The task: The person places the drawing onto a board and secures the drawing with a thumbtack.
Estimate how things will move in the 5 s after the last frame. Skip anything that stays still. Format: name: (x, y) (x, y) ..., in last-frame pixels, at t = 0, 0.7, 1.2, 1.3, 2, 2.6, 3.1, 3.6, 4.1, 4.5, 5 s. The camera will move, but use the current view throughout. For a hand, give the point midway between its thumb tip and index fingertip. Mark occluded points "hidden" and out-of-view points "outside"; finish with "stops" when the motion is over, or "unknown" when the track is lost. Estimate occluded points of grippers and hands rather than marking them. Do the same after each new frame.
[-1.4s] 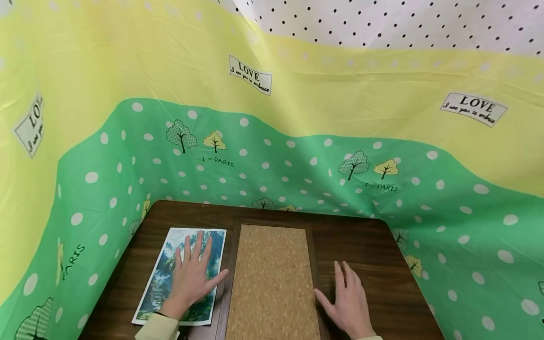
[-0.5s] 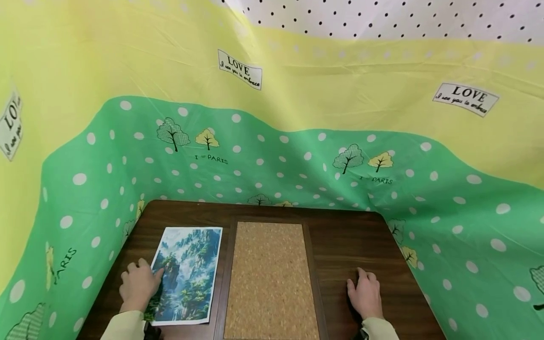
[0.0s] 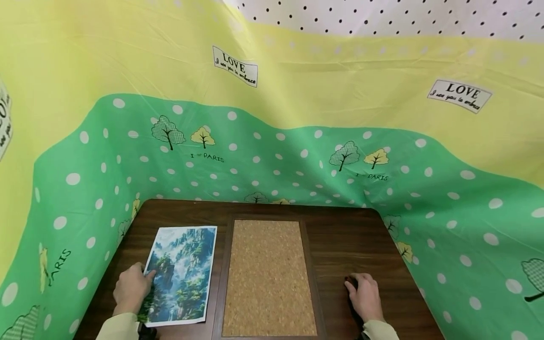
landscape drawing on paper: (177, 274) (176, 275) (175, 274) (174, 273) (180, 259) (208, 255) (249, 262) (262, 268) (266, 271) stops
left hand: (154, 275) (153, 279) (151, 275) (151, 274) (152, 260) (183, 256) (228, 259) (242, 264) (245, 267) stops

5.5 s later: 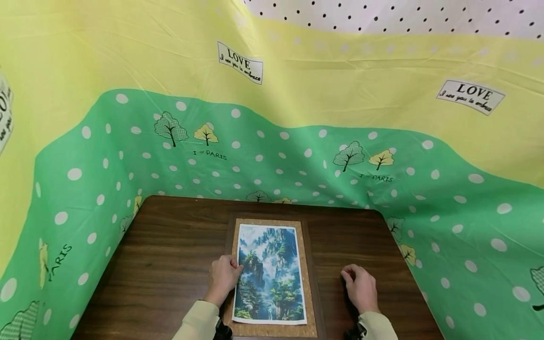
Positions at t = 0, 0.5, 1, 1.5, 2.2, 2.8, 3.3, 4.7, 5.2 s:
small dark thumbtack: hidden hidden (281, 235) (271, 230) (270, 228) (269, 228) hidden (269, 228) (268, 229)
right hand: (353, 274) (316, 250) (289, 237) (280, 233) (278, 230) (278, 232) (279, 231) (278, 228) (285, 231)

